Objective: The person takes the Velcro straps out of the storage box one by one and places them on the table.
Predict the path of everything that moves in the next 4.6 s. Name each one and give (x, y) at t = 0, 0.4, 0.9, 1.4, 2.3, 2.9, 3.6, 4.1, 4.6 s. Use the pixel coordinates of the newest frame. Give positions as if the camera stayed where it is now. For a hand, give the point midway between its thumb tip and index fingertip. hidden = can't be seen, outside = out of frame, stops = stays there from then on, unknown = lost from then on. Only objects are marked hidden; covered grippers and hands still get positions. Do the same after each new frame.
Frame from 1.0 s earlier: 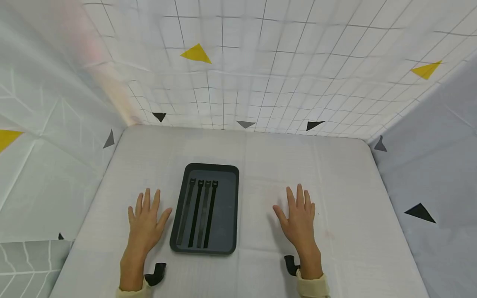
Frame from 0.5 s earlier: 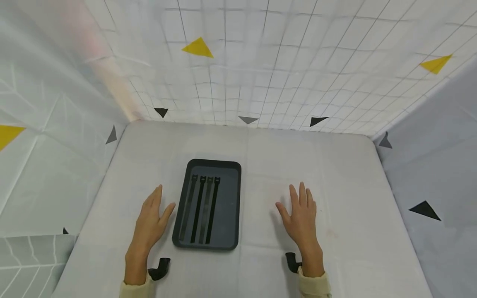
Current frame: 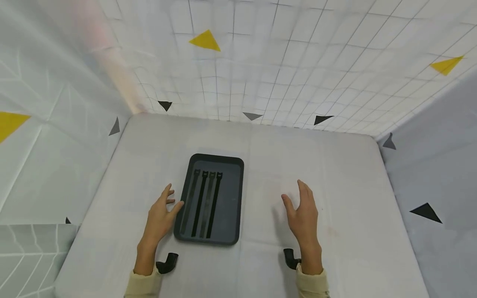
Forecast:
right hand: (295, 189) (293, 188) (280, 187) (267, 188) (252, 187) (241, 184) (234, 179) (231, 174) (228, 174)

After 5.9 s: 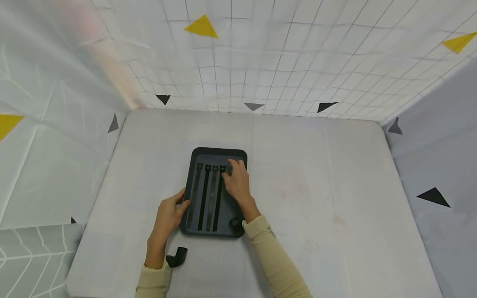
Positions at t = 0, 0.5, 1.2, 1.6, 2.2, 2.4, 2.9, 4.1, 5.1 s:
black Velcro strap: (219, 199) (219, 199) (219, 199) (219, 199) (218, 199) (218, 198) (219, 198) (228, 198) (238, 198)
right hand: (230, 166) (230, 165) (227, 167) (227, 169) (227, 170) (227, 170) (228, 169) (237, 165) (247, 165)

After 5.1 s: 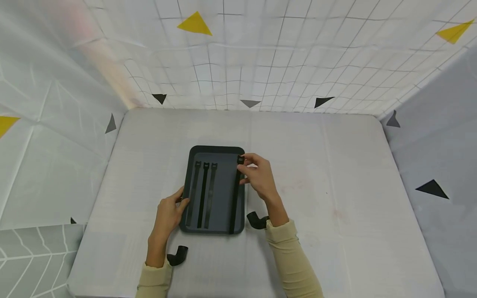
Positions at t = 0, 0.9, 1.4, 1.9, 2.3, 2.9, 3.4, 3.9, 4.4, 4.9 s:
black Velcro strap: (236, 195) (242, 196) (245, 197) (249, 199) (253, 197) (254, 196) (255, 195) stops
right hand: (244, 162) (250, 163) (252, 164) (255, 166) (257, 166) (259, 167) stops

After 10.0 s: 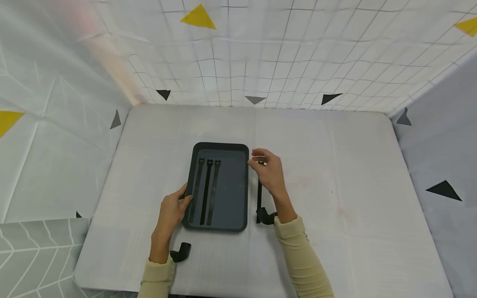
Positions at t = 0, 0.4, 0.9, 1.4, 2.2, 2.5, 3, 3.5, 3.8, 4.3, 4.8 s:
right hand: (255, 156) (252, 157) (249, 156) (245, 158) (240, 161) (237, 162) (236, 163) (234, 163) (232, 164) (231, 163) (228, 163)

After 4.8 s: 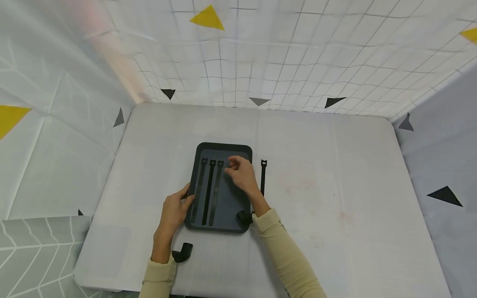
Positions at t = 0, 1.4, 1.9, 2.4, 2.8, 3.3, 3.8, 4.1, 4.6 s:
dark grey Velcro strap: (215, 193) (215, 193) (216, 193) (216, 194) (216, 193) (216, 190) (219, 187) stops

